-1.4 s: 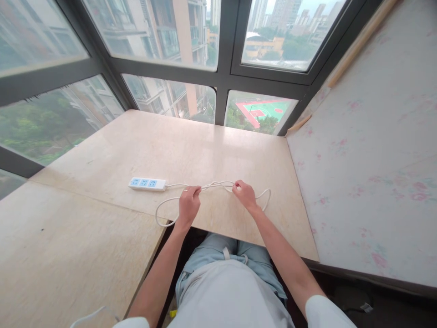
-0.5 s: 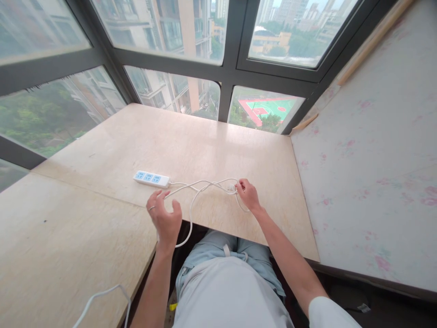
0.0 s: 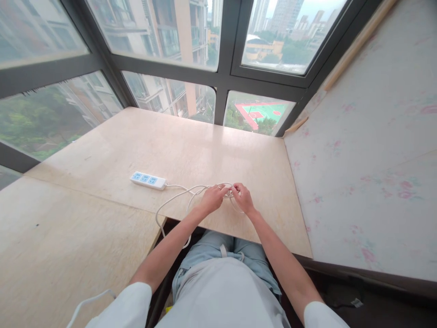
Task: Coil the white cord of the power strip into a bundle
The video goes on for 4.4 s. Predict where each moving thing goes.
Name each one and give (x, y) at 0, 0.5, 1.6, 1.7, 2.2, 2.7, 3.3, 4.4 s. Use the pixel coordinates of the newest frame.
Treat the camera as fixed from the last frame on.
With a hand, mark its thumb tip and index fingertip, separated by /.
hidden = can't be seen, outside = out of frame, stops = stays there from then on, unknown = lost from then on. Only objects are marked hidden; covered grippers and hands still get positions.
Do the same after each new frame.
white power strip with cord: (148, 180) (149, 180) (153, 182) (153, 182) (154, 182) (160, 185) (189, 190) (193, 190)
left hand: (221, 194)/(229, 191) (221, 194)/(227, 192) (221, 199)/(226, 188) (222, 198)/(225, 189) (222, 199)/(224, 195) (218, 210)/(223, 206) (117, 169)/(104, 168) unknown
right hand: (233, 188)/(231, 188) (234, 189)/(232, 189) (234, 186)/(231, 183) (234, 186)/(231, 184) (237, 187)/(235, 186) (239, 186)/(238, 187) (277, 177)/(277, 179) (261, 198)/(255, 198)

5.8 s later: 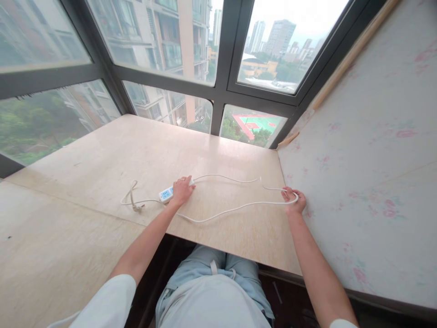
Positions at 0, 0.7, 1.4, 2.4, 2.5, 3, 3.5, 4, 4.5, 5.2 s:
white power strip with cord: (175, 190) (174, 184) (171, 187) (173, 187) (173, 187) (173, 188) (171, 188) (173, 189) (181, 187) (188, 190)
left hand: (193, 185)/(191, 177) (170, 186)/(170, 179) (168, 200)/(166, 192) (140, 201)/(131, 193) (142, 198)/(133, 196) (150, 207)/(148, 205) (162, 224)/(161, 226) (210, 220)/(211, 223) (244, 224)/(236, 216) (245, 206)/(244, 218)
right hand: (286, 188)/(292, 191) (282, 210)/(282, 198) (256, 212)/(255, 203) (261, 192)/(263, 187) (257, 194)/(260, 188) (214, 213)/(214, 202) (187, 214)/(186, 212) (232, 200)/(225, 206) (264, 209)/(258, 209) (260, 219)/(256, 204)

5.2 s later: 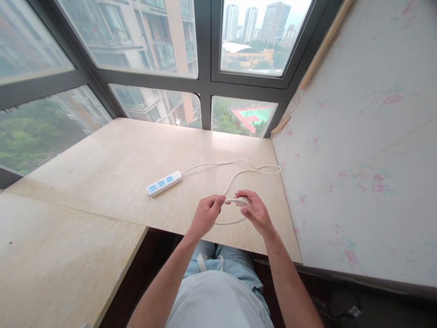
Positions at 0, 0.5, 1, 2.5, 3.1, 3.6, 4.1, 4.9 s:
left hand: (225, 195)/(227, 208) (184, 185)/(191, 189) (194, 200)/(198, 204) (230, 211)/(224, 204) (218, 204)/(222, 207) (223, 208)/(228, 212) (233, 214)/(234, 211) (222, 197)/(227, 201)
right hand: (241, 207)/(239, 193) (221, 217)/(219, 207) (242, 200)/(241, 195) (249, 202)/(247, 202) (238, 214)/(240, 215) (251, 221)/(236, 209) (237, 214)/(239, 220) (245, 206)/(244, 214)

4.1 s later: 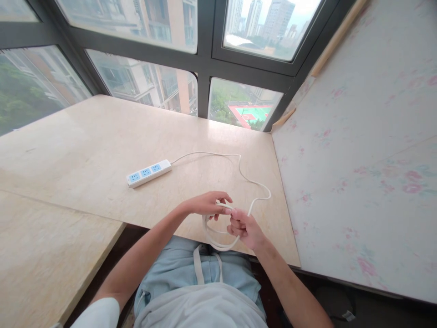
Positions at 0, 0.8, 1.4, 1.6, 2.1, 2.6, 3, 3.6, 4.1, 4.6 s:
left hand: (229, 212)/(230, 208) (217, 192)/(223, 196) (216, 190)/(211, 202) (219, 192)/(213, 205) (228, 211)/(214, 220) (234, 216)/(221, 226) (236, 227)/(234, 219) (245, 211)/(241, 216) (236, 212)/(233, 202) (222, 198)/(226, 209)
right hand: (233, 212)/(235, 219) (243, 203)/(241, 212) (255, 221)/(244, 214) (265, 218)/(245, 209) (265, 233)/(244, 225) (246, 229)/(238, 221) (232, 255)/(230, 238) (236, 226)/(233, 227) (258, 209)/(245, 213) (251, 220)/(242, 214)

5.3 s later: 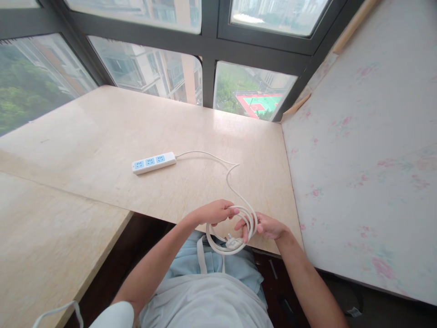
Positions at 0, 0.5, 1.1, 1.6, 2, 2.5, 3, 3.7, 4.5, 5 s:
left hand: (244, 212)/(232, 219) (245, 210)/(239, 212) (231, 206)/(228, 201) (221, 201)/(217, 210) (230, 209)/(223, 210) (226, 221)/(224, 222) (228, 214)/(232, 198) (217, 192)/(220, 192) (222, 199)/(215, 212) (231, 200)/(222, 208)
right hand: (259, 229)/(240, 230) (243, 212)/(246, 218) (256, 200)/(245, 214) (239, 216)/(238, 220) (254, 211)/(242, 202) (251, 211)/(225, 209) (231, 209)/(230, 215) (245, 201)/(240, 208) (245, 220)/(229, 221) (235, 216)/(226, 217)

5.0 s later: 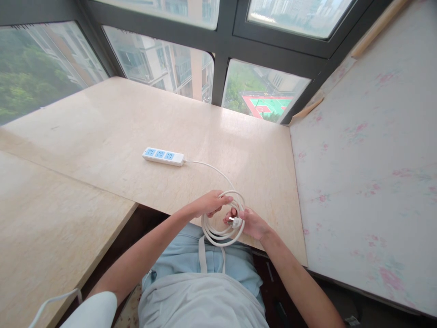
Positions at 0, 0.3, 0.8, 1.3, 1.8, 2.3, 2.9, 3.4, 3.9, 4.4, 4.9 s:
white power strip with cord: (164, 157) (165, 156) (175, 160) (174, 160) (175, 160) (178, 161) (182, 163) (183, 163) (185, 166) (190, 170) (192, 171)
left hand: (237, 199)/(227, 206) (235, 197)/(231, 196) (230, 198)/(223, 198) (226, 193)/(220, 192) (228, 195)/(224, 194) (232, 211)/(231, 209) (213, 193)/(216, 187) (211, 197)/(215, 191) (211, 192)/(209, 197) (213, 184)/(209, 201) (221, 187)/(215, 199)
right hand: (240, 215)/(231, 215) (240, 196)/(240, 209) (246, 198)/(236, 203) (237, 201)/(231, 197) (246, 202)/(240, 196) (229, 212)/(223, 203) (235, 189)/(237, 198) (235, 188)/(234, 200) (231, 195)/(232, 190) (223, 213)/(220, 207) (217, 208)/(217, 195)

